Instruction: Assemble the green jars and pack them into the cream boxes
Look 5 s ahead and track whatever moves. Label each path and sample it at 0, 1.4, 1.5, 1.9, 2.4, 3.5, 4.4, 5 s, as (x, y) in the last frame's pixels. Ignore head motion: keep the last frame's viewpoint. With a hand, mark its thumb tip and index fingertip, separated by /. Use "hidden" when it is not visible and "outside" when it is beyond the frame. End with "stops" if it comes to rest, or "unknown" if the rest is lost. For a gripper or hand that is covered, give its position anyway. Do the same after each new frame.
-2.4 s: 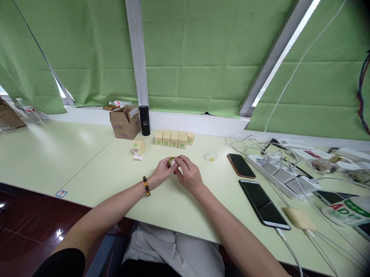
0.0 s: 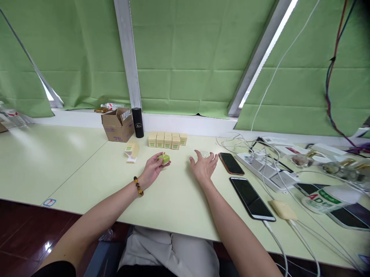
green jar insert with white base: (165, 159) (159, 154) (162, 155) (168, 159) (170, 160) (171, 160) (171, 164) (164, 158)
left hand: (164, 159)/(164, 154) (159, 154)/(159, 151) (161, 155)/(160, 150) (168, 160)/(166, 153) (167, 161)/(166, 152) (171, 164)/(167, 158) (166, 168)/(172, 162) (162, 157)/(167, 155)
right hand: (192, 156)/(196, 151) (171, 168)/(178, 156) (168, 169)/(173, 160) (166, 170)/(171, 160) (166, 168)/(173, 159) (168, 165)/(175, 158) (175, 166)/(174, 160) (171, 168)/(176, 154)

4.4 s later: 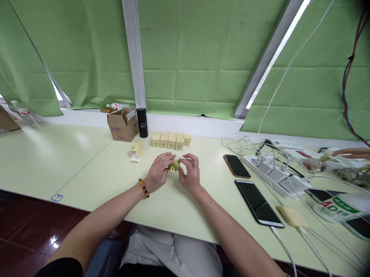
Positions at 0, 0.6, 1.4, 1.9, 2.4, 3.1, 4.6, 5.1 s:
green jar insert with white base: (175, 165) (168, 158) (175, 160) (175, 163) stops
clear plastic jar shell: (174, 167) (171, 158) (175, 162) (174, 167) (173, 167) hidden hidden hidden
small cream box with flaps: (136, 151) (136, 151) (136, 151) (137, 146) (153, 138) (178, 156) (168, 147) (171, 151)
left hand: (170, 168)/(176, 163) (166, 157)/(171, 155) (162, 153)/(166, 156) (144, 150)/(133, 140) (153, 149)/(150, 137) (170, 166)/(167, 153) (164, 158)/(157, 147) (168, 160)/(171, 153)

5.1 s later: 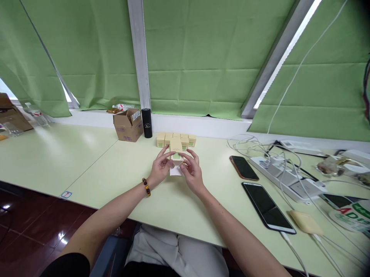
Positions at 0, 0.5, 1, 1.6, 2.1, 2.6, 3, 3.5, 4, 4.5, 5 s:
clear plastic jar shell: hidden hidden hidden hidden hidden hidden hidden hidden (179, 168) (185, 163) (174, 160)
small cream box with flaps: (176, 151) (177, 153) (179, 152) (177, 152) (177, 151) (176, 151) (178, 147) (166, 153) (168, 160) (171, 162) (176, 173)
left hand: (173, 161)/(175, 153) (175, 163)/(176, 152) (181, 174)/(178, 152) (172, 160)/(172, 157) (175, 163)/(173, 157) (174, 163)/(174, 158) (174, 163)/(173, 154) (168, 156)/(161, 147) (166, 163)/(161, 151) (168, 158)/(169, 153) (175, 166)/(178, 156)
right hand: (182, 164)/(180, 154) (180, 163)/(180, 156) (183, 160)/(184, 153) (180, 166)/(179, 155) (179, 164)/(179, 156) (181, 163)/(179, 156) (178, 166)/(176, 155) (174, 174)/(172, 179) (182, 170)/(182, 159) (186, 164)/(187, 158) (180, 167)/(182, 157)

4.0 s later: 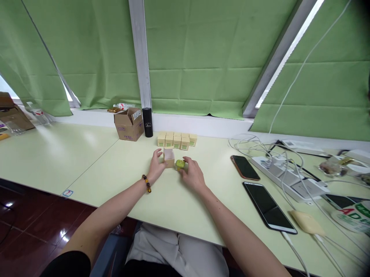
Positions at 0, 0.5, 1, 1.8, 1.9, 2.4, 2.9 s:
clear plastic jar shell: (180, 167) (185, 163) (175, 160) hidden hidden hidden hidden
small cream box with flaps: (169, 159) (172, 161) (176, 172) stops
left hand: (167, 162)/(162, 150) (168, 157)/(169, 152) (175, 165)/(179, 155) (169, 167)/(175, 153) stops
right hand: (182, 170)/(183, 158) (186, 163)/(188, 157) (181, 166)/(183, 156) (181, 171)/(179, 164) (180, 170)/(178, 165) (180, 165)/(177, 167) (180, 165)/(176, 165)

